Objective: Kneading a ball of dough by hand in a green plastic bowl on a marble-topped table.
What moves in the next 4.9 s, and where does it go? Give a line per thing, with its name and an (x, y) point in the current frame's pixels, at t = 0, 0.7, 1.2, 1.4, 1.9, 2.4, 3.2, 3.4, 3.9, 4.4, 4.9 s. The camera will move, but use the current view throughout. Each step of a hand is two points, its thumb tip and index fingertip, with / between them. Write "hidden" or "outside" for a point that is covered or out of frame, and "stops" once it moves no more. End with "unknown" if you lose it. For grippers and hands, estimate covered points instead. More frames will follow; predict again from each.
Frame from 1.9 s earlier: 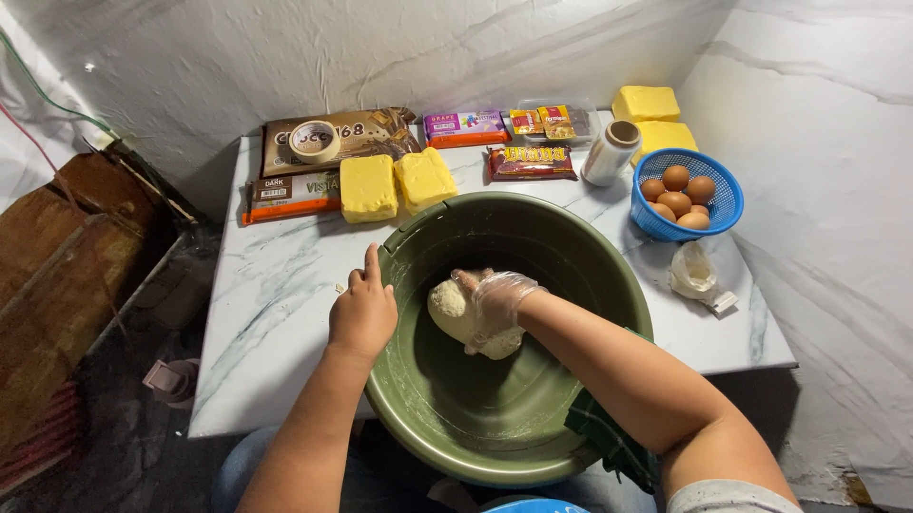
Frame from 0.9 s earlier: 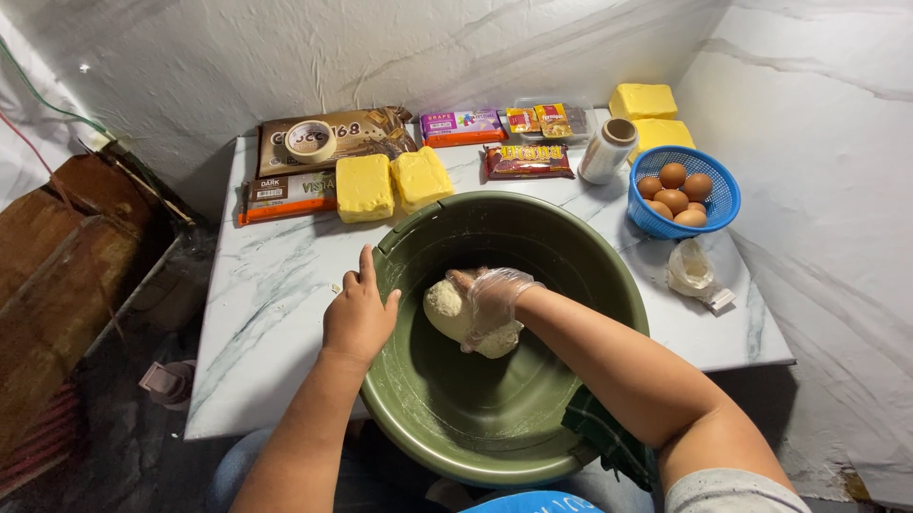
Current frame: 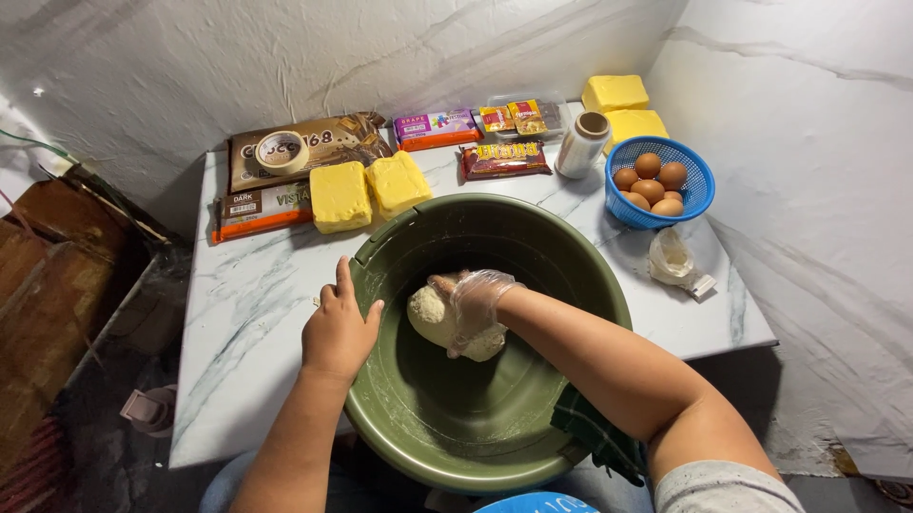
left hand: (379, 308)/(339, 261) (381, 307)/(339, 261) (381, 308)/(339, 262) (380, 307)/(339, 263) (381, 308)/(339, 264) (382, 308)/(340, 263) (384, 307)/(341, 262) (384, 308)/(341, 262) (469, 316)/(448, 269) (494, 323)/(495, 311) (507, 339)/(489, 312)
right hand: (453, 362)/(435, 278) (454, 362)/(433, 276) (455, 358)/(431, 277) (459, 368)/(423, 276) (425, 339)/(423, 290) (430, 324)/(434, 305) (531, 176)/(438, 187) (536, 176)/(442, 182) (560, 179)/(502, 133) (499, 225)/(514, 154) (562, 184)/(536, 147)

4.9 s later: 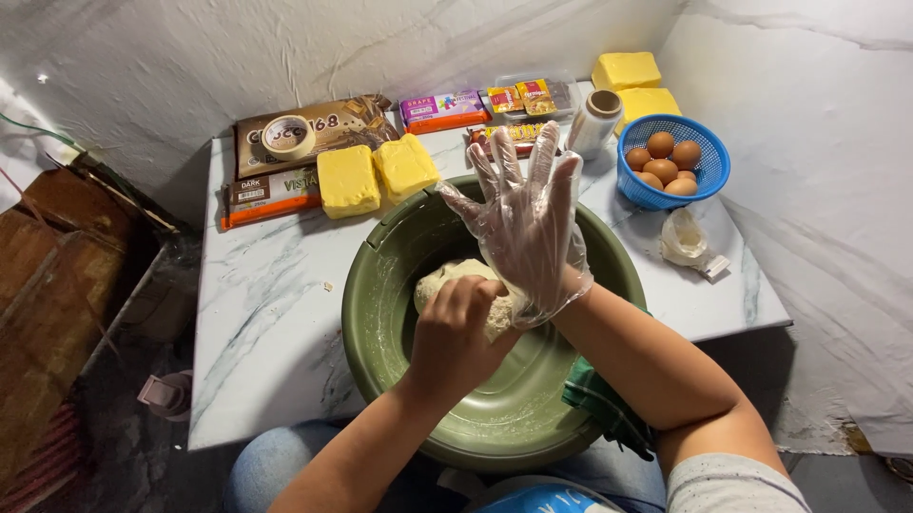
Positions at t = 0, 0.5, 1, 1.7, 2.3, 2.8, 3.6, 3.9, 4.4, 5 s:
left hand: (521, 321)/(503, 293) (523, 329)/(524, 323) (535, 336)/(504, 315) (533, 337)/(539, 334) (517, 326)/(497, 327) (512, 315)/(513, 306) (510, 313)/(515, 304) (530, 340)/(529, 339) (503, 320)/(491, 320) (371, 258)/(358, 242)
right hand: (578, 161)/(550, 124) (571, 160)/(545, 123) (569, 177)/(546, 121) (544, 195)/(524, 127) (416, 246)/(427, 167) (423, 252)/(416, 180) (433, 267)/(413, 210) (413, 274)/(407, 209) (436, 250)/(452, 251) (447, 309)/(437, 267)

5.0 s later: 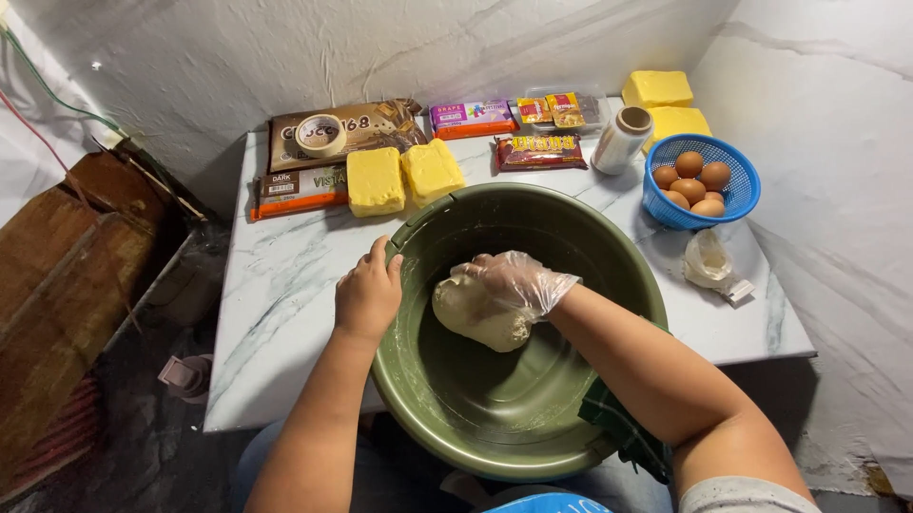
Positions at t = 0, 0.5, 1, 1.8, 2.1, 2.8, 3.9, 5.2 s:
ball of pale dough: (482, 309) (482, 314) (484, 313) (483, 312) (478, 316) (508, 313) stops
right hand: (467, 313)/(459, 270) (457, 307)/(457, 302) (473, 334)/(448, 287) (464, 342)/(450, 298) (450, 337)/(435, 303) (469, 284)/(484, 282) (491, 281)/(476, 269) (449, 318)/(454, 290)

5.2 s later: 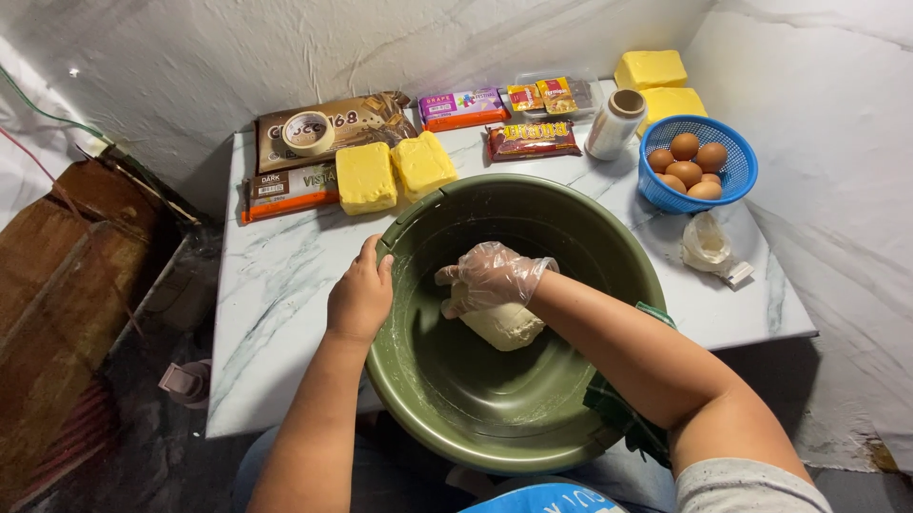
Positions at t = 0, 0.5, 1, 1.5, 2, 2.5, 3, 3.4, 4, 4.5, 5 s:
ball of pale dough: (498, 308) (519, 315) (497, 308) (490, 297) (495, 301) (507, 307) (521, 310) (509, 303) (501, 289) (504, 284) (501, 281)
right hand: (444, 314)/(449, 285) (528, 321)/(492, 293) (459, 297)/(465, 287) (466, 277)/(452, 252) (443, 297)/(439, 273) (467, 318)/(473, 290) (471, 283)/(490, 281) (458, 239)/(469, 264) (473, 241)/(476, 247) (474, 247)/(472, 231) (475, 248)/(455, 216)

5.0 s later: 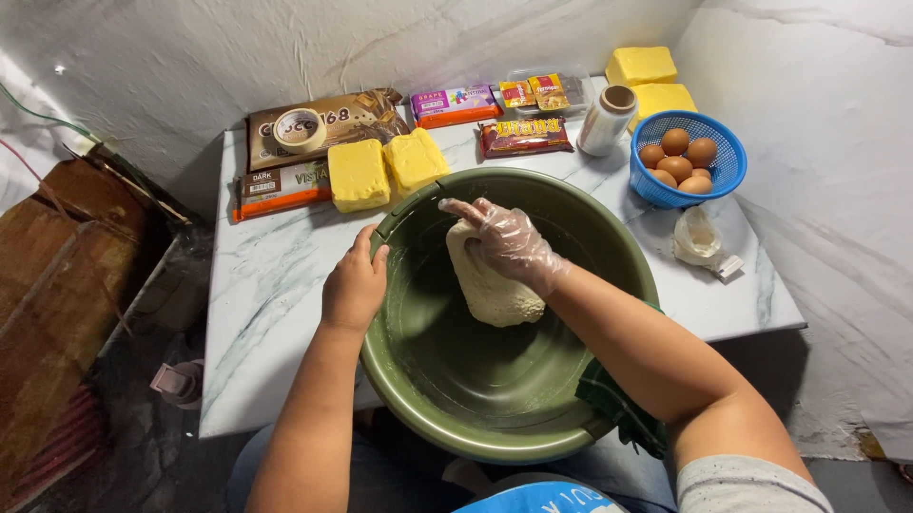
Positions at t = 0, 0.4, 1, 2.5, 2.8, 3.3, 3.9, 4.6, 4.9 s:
ball of pale dough: (495, 276) (505, 285) (512, 295) (501, 284) (512, 296) (507, 306) (494, 292) (512, 292) (531, 304)
right hand: (469, 244)/(448, 213) (494, 286)/(480, 256) (513, 303)/(483, 259) (478, 281)/(470, 254) (519, 289)/(505, 274) (510, 309)/(486, 290) (465, 279)/(479, 275) (449, 250)/(476, 277) (520, 317)/(501, 285)

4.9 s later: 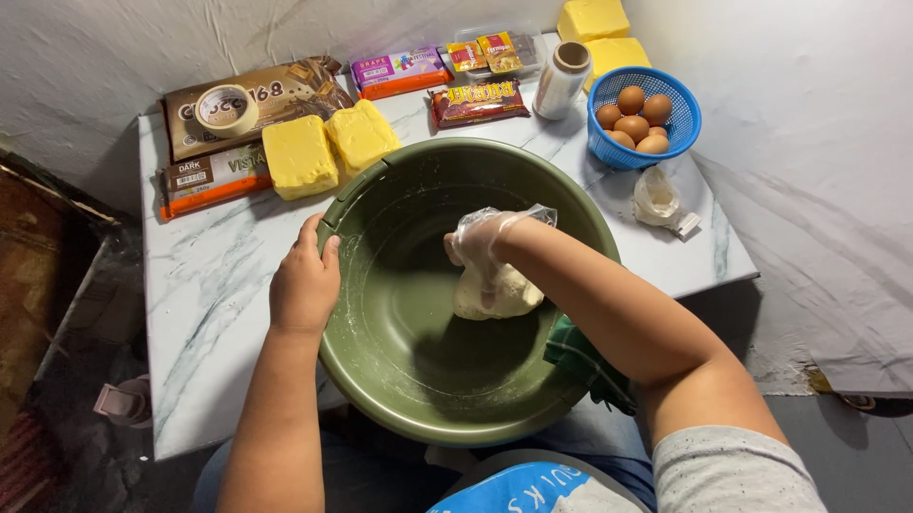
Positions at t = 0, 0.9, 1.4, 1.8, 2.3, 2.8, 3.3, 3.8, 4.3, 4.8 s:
ball of pale dough: (496, 279) (484, 280) (471, 257) (460, 267) (421, 268) (458, 273) (455, 289) (442, 268) (442, 271) (463, 286)
right hand: (486, 295)/(465, 263) (438, 255)/(448, 243) (446, 232)/(450, 233) (428, 248)/(422, 243) (413, 264)/(371, 238) (441, 289)/(451, 260) (457, 303)/(424, 294) (424, 251)/(412, 235) (408, 296)/(389, 252) (431, 344)/(424, 301)

